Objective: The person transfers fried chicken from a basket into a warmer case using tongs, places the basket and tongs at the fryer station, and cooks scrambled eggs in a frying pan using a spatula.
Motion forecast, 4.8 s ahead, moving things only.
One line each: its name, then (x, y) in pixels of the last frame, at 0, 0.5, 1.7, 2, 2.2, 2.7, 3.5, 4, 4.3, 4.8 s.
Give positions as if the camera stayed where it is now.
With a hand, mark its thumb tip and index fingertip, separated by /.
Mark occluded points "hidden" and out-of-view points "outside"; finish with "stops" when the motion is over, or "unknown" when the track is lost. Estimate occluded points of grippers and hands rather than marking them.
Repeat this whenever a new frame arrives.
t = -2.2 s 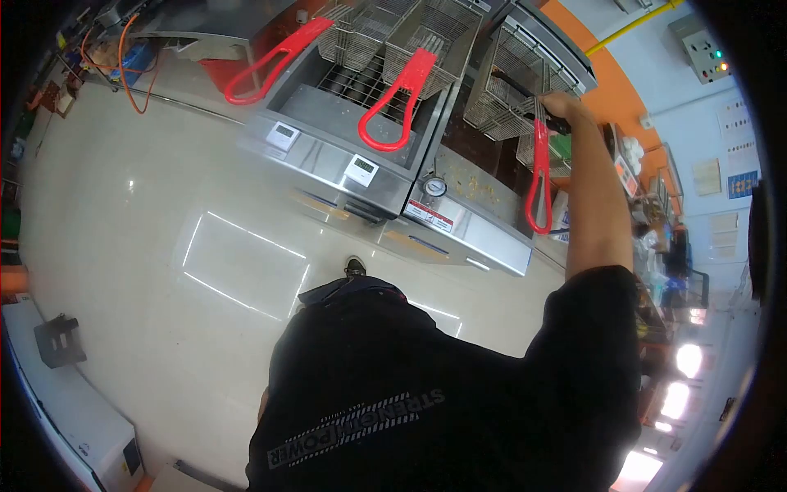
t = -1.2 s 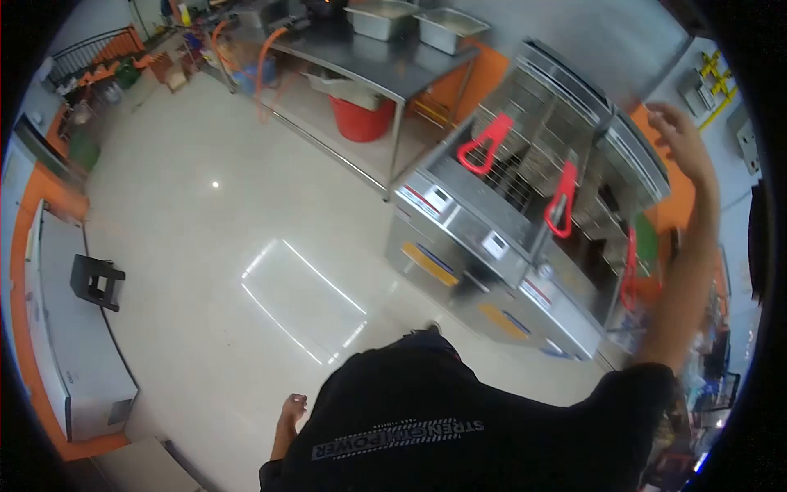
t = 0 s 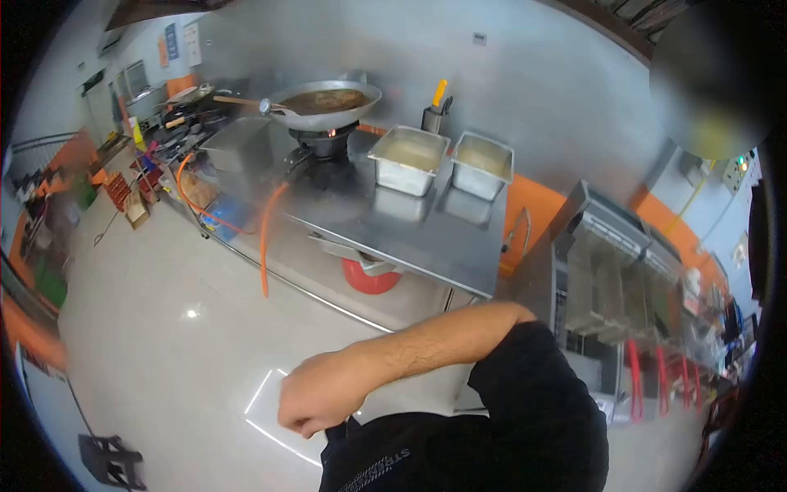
left hand: (289, 481)/(280, 474) (170, 372)/(176, 370) (335, 461)/(336, 459) (303, 483)/(305, 483) outside (211, 432)/(214, 434) (148, 372)/(149, 378) (106, 288)/(109, 295) (95, 226)/(97, 229) (115, 204)/(116, 208)
right hand: (310, 432)/(314, 421) (400, 401)/(403, 402) outside (470, 449)/(474, 452) (448, 425)/(452, 428) (318, 395)/(313, 385) (175, 252)/(176, 253) (163, 165)/(173, 166) (171, 160)/(174, 162) (155, 157)/(157, 160)

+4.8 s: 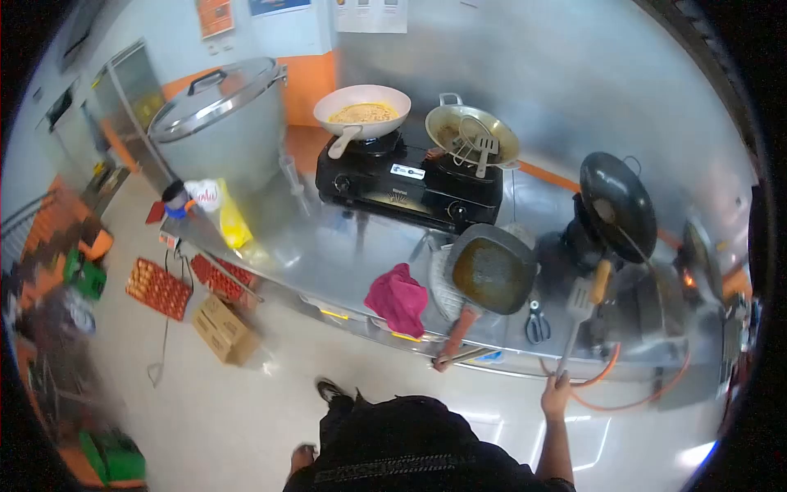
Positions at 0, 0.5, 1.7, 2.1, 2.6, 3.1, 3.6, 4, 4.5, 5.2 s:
grey slotted spatula: (575, 322) (527, 265) (475, 59) (553, 260) (560, 292) (512, 208) (512, 208) hidden hidden hidden
grey slotted spatula: (483, 157) (483, 157) (483, 157) (483, 157) (483, 157) (485, 154) (458, 74) (408, 79) (413, 103) (381, 83)
scrambled eggs: (363, 114) (363, 114) (363, 119) (363, 119) (364, 119) (363, 119) (362, 119) (363, 119) (378, 137) (364, 121)
left hand: (305, 440)/(310, 444) (298, 164)/(318, 180) (337, 143)/(344, 147) (338, 143)/(346, 145) (338, 139)/(346, 142) stops
right hand: (552, 373)/(554, 374) (479, 338)/(484, 338) (500, 72)/(518, 82) (552, 299)/(549, 308) (545, 324)/(552, 333) (479, 163)/(496, 163) (456, 69)/(462, 66) (403, 59)/(405, 57) (424, 88)/(427, 87) (396, 66)/(392, 63)

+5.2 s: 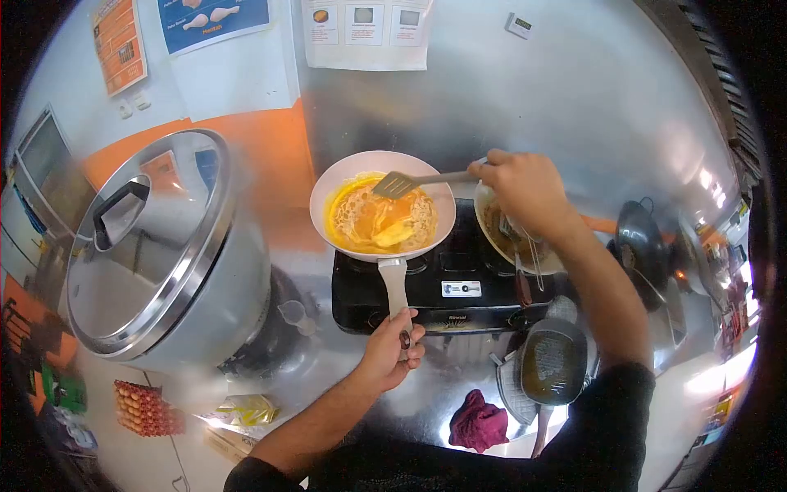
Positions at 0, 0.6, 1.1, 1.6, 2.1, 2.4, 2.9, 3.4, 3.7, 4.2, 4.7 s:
grey slotted spatula: (430, 180) (459, 206) (405, 233) (412, 189) (441, 218) (386, 226) (409, 188) (451, 182) (414, 174) (391, 182) (378, 190)
left hand: (405, 308)/(415, 314) (403, 309)/(413, 315) (406, 310)/(414, 316) (405, 310)/(413, 317) (405, 311)/(414, 317) (404, 308)/(413, 317) (401, 308)/(410, 317) (398, 310)/(407, 317) (397, 311)/(405, 318) stops
right hand: (497, 183)/(482, 172) (498, 185)/(491, 181) (450, 235)/(447, 235) (443, 198)/(450, 210) (473, 194)/(487, 193) (428, 214)/(443, 217) (439, 192)/(447, 195) (475, 180)/(477, 172) (452, 178)/(448, 171) (444, 188)/(432, 181) (432, 192)/(429, 188)

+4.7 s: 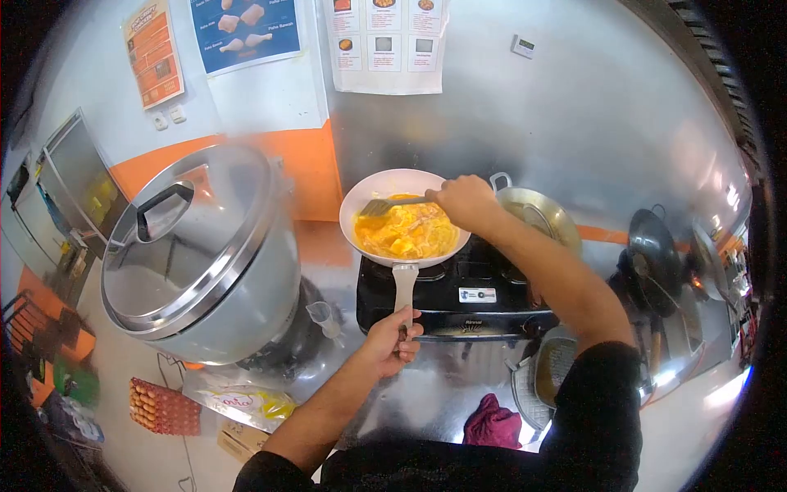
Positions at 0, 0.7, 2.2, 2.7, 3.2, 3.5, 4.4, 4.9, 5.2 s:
grey slotted spatula: (400, 202) (435, 177) (423, 214) (418, 207) (469, 195) (472, 216) (448, 215) (460, 199) (475, 220)
right hand: (446, 202)/(444, 199) (476, 181)/(472, 177) (467, 217)/(464, 211) (465, 207)/(462, 202) (483, 176)/(485, 171) (506, 200)/(509, 200) (475, 219)/(470, 233) (495, 204)/(489, 217) (506, 204)/(506, 198)

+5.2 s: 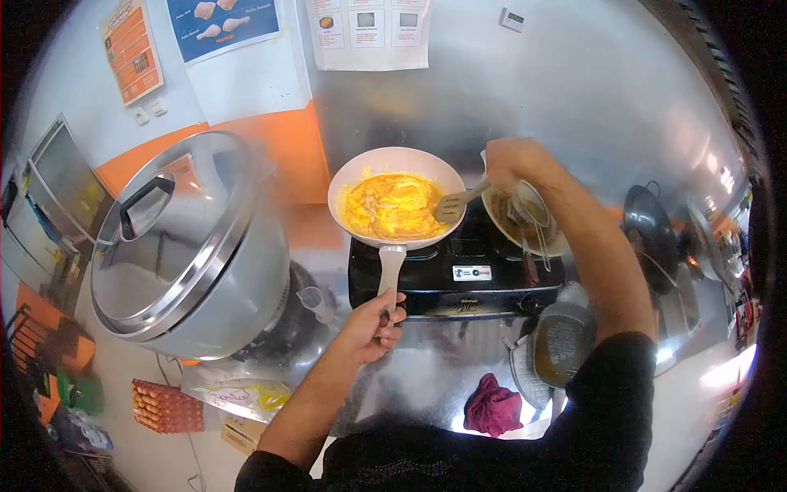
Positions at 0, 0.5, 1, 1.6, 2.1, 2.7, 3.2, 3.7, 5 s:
grey slotted spatula: (467, 196) (405, 217) (414, 201) (408, 212) (422, 175) (456, 166) (406, 164) (421, 158) (421, 236)
scrambled eggs: (395, 207) (394, 207) (399, 206) (407, 205) (412, 207) (411, 208) (402, 212) (395, 212) (392, 212)
left hand: (392, 290)/(402, 300) (393, 291)/(402, 300) (394, 292)/(403, 300) (396, 293)/(402, 303) (395, 292)/(401, 301) (393, 298)/(401, 307) (391, 299)/(396, 310) (390, 303)/(396, 314) (384, 305)/(393, 316)
right hand: (499, 179)/(499, 173) (451, 212)/(450, 212) (443, 204)/(446, 200) (438, 198)/(453, 194) (457, 182)/(458, 183) (473, 168)/(473, 162) (437, 168)/(437, 166) (467, 165)/(451, 157) (453, 242)/(460, 238)

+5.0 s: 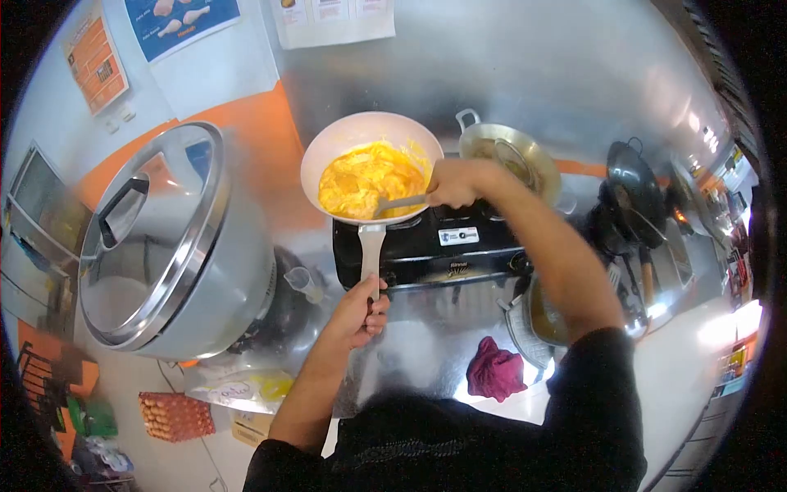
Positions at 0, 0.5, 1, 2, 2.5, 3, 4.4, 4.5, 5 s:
grey slotted spatula: (403, 202) (360, 182) (403, 183) (401, 200) (421, 191) (429, 176) (434, 157) (432, 153) (387, 166)
pale pink frying pan: (373, 169) (364, 168) (355, 173) (377, 176) (379, 176) (371, 175) stops
scrambled eggs: (371, 181) (365, 181) (352, 188) (376, 194) (379, 197) (368, 191) stops
right hand: (436, 205)/(443, 201) (394, 211)/(392, 215) (434, 215)/(425, 215) (436, 263)/(427, 226) (453, 257)/(451, 227) (470, 237)/(465, 211) (454, 151)/(465, 140) (452, 154)/(467, 140) (428, 167)/(426, 161)

